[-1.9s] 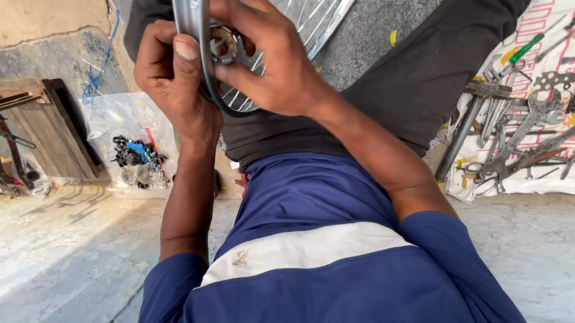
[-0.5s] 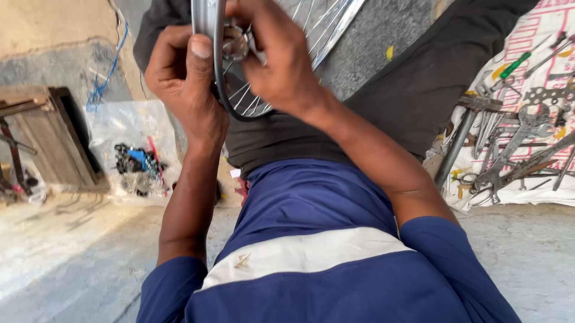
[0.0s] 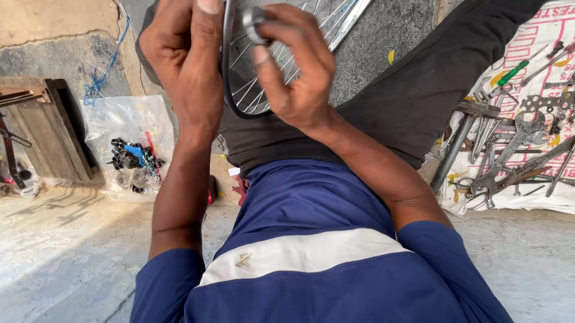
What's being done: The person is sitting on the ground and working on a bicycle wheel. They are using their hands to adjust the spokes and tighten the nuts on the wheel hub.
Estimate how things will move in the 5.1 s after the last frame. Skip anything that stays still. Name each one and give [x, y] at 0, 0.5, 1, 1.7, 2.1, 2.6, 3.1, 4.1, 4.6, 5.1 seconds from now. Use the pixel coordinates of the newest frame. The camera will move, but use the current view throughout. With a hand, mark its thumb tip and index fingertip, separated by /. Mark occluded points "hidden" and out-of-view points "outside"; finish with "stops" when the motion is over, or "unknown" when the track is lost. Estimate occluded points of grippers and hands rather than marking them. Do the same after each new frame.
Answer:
silver spoked bicycle wheel: [265, 54] [268, 59] [273, 58] [270, 58] [270, 60] [267, 57] [277, 51] [271, 53] [266, 55] [264, 54]
round metal spoke wrench: [255, 25] [241, 55] [236, 52] [237, 50] [237, 50] [235, 51] [241, 57] [256, 55] [239, 53] [243, 51]
left hand: outside/[212, 32] [209, 54]/[216, 60] [208, 49]/[213, 44] [205, 47]/[215, 55] [208, 51]/[218, 62] [206, 49]/[216, 56] [208, 51]/[215, 52] [217, 58]/[223, 81] [209, 42]/[213, 66] [209, 44]/[218, 49]
right hand: [257, 52]/[263, 27] [258, 70]/[245, 38] [244, 62]/[236, 22] [247, 81]/[243, 37] [250, 63]/[249, 42] [238, 82]/[228, 32] [237, 66]/[241, 19] [258, 69]/[260, 33] [256, 71]/[250, 45] [240, 56]/[232, 3]

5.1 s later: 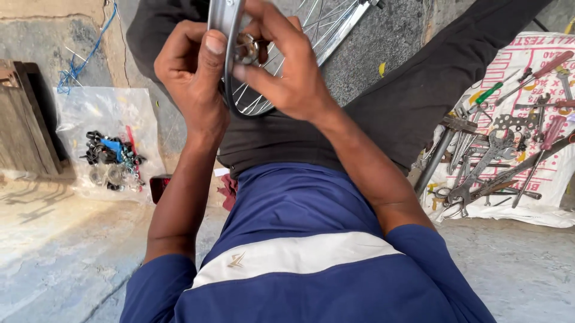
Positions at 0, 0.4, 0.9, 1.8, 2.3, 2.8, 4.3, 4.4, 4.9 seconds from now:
silver spoked bicycle wheel: [270, 54] [270, 52] [277, 54] [275, 70] [280, 51] [273, 53] [281, 69] [282, 73] [288, 63]
round metal spoke wrench: [246, 48] [244, 47] [245, 29] [234, 32] [239, 33] [232, 30] [262, 45] [262, 46] [257, 51]
left hand: [215, 38]/[221, 44] [215, 38]/[219, 49] outside/[213, 33] [207, 28]/[208, 30] [211, 25]/[214, 20] [205, 24]/[208, 29] [234, 39]/[231, 41] [235, 42]/[236, 43] [231, 42]/[235, 48]
right hand: [242, 53]/outside [253, 70]/[243, 29] [253, 44]/[259, 31] [235, 41]/[243, 16] [227, 46]/outside [233, 38]/[237, 1] [255, 73]/[258, 37] [258, 60]/[263, 37] [262, 74]/[264, 29]

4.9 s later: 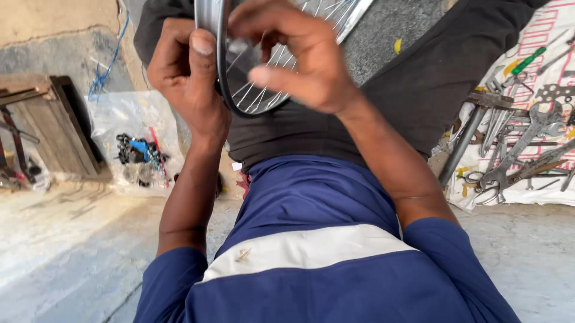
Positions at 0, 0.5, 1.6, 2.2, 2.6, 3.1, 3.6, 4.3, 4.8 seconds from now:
silver spoked bicycle wheel: [270, 54] [272, 48] [269, 53] [278, 44] [277, 43] [269, 47] [283, 36] [260, 50] [274, 54]
round metal spoke wrench: [237, 45] [241, 42] [237, 44] [236, 43] [244, 49] [234, 43] [277, 46] [270, 53] [240, 58]
left hand: [204, 40]/[216, 44] [205, 37]/[215, 44] [204, 47]/[205, 55] [206, 43]/[209, 32] [212, 47]/[210, 43] [196, 31]/[199, 32] [228, 66]/[227, 88] [214, 55]/[222, 81] [213, 54]/[222, 78]
right hand: [246, 68]/[240, 21] [245, 49]/outside [248, 78]/[233, 25] [233, 52]/[235, 4] [243, 60]/[237, 22] [236, 69]/[235, 32] [275, 63]/[275, 36] [266, 70]/[280, 48] [252, 71]/[249, 42]

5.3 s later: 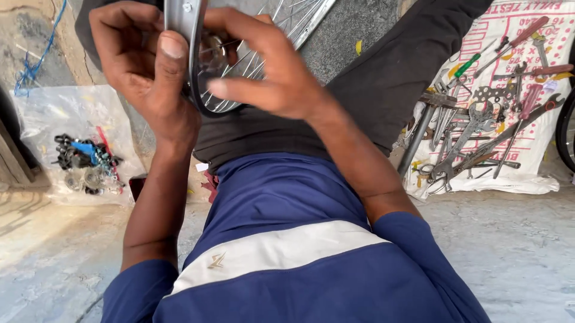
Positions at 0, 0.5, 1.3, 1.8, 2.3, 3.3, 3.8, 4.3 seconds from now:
silver spoked bicycle wheel: [247, 58] [237, 53] [241, 53] [246, 48] [238, 45] [251, 35] [247, 53] [212, 32]
round metal spoke wrench: [211, 54] [219, 54] [215, 51] [210, 28] [204, 31] [187, 16] [256, 9] [389, 10]
left hand: [173, 48]/[156, 33] [182, 43]/[178, 38] [178, 46]/[191, 49] outside/[167, 18] [170, 34]/[168, 60] [151, 8]/[159, 10] outside/[167, 12] outside/[154, 24]
right hand: [201, 72]/[194, 17] [216, 65]/[219, 15] [208, 71]/[207, 16] [220, 52]/[227, 34] [218, 54]/[199, 16] [198, 30]/outside [256, 34]/[265, 21] [380, 27]/[382, 18]

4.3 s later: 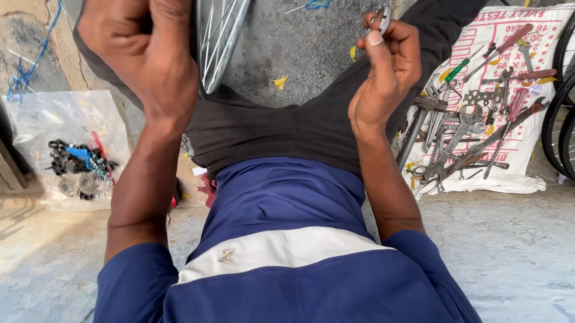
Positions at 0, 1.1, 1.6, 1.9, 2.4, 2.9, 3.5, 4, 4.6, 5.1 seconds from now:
silver spoked bicycle wheel: [214, 40] [236, 36] [234, 57] [236, 62] [230, 68] [235, 53] [237, 48] [242, 41] [239, 52] [242, 49]
round metal spoke wrench: [383, 20] outside [200, 40] [198, 55] [202, 51] [199, 45] [199, 41] [196, 39] [190, 49] [188, 52]
left hand: outside/[157, 33] [178, 7]/[186, 41] [156, 46]/[160, 52] [162, 51]/[163, 41] [158, 53]/[173, 55] [156, 42]/[166, 48] [159, 41]/[164, 35] [156, 36]/[159, 37] [151, 43]/[160, 77] [151, 46]/[149, 40]
right hand: [375, 35]/[377, 26] outside [212, 66]/[208, 19] [192, 53]/[191, 22] [196, 62]/[206, 32] [193, 65]/[187, 8] [190, 66]/[180, 18] [198, 56]/[187, 4] [199, 64]/[195, 13] [187, 68]/[180, 15]

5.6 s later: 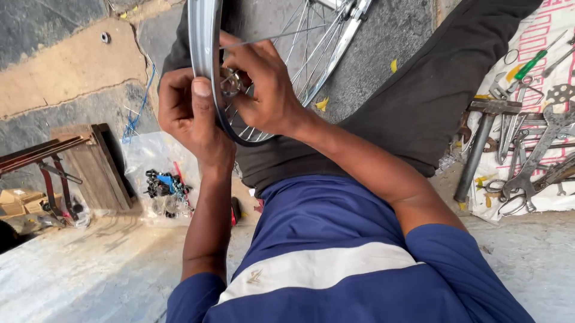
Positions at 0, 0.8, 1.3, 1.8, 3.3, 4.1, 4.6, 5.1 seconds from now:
silver spoked bicycle wheel: [274, 54] [263, 72] [277, 46] [269, 38] [259, 32] [273, 32] [259, 34] [273, 58]
round metal spoke wrench: [230, 82] [227, 76] [229, 78] [229, 82] [235, 76] [236, 74] [257, 45] [232, 66]
left hand: [198, 79]/[202, 79] [195, 79]/[206, 81] [196, 79]/[203, 71] [190, 68]/[194, 67] [199, 71]/[213, 72] [204, 65]/[216, 69] [194, 49]/[200, 85] [200, 75]/[204, 79]
right hand: [230, 91]/[228, 69] [228, 103]/[219, 65] [232, 87]/[227, 54] [230, 101]/[221, 69] [237, 87]/[228, 50] [229, 84]/[227, 59] [246, 64]/[248, 40] [230, 83]/[231, 62]

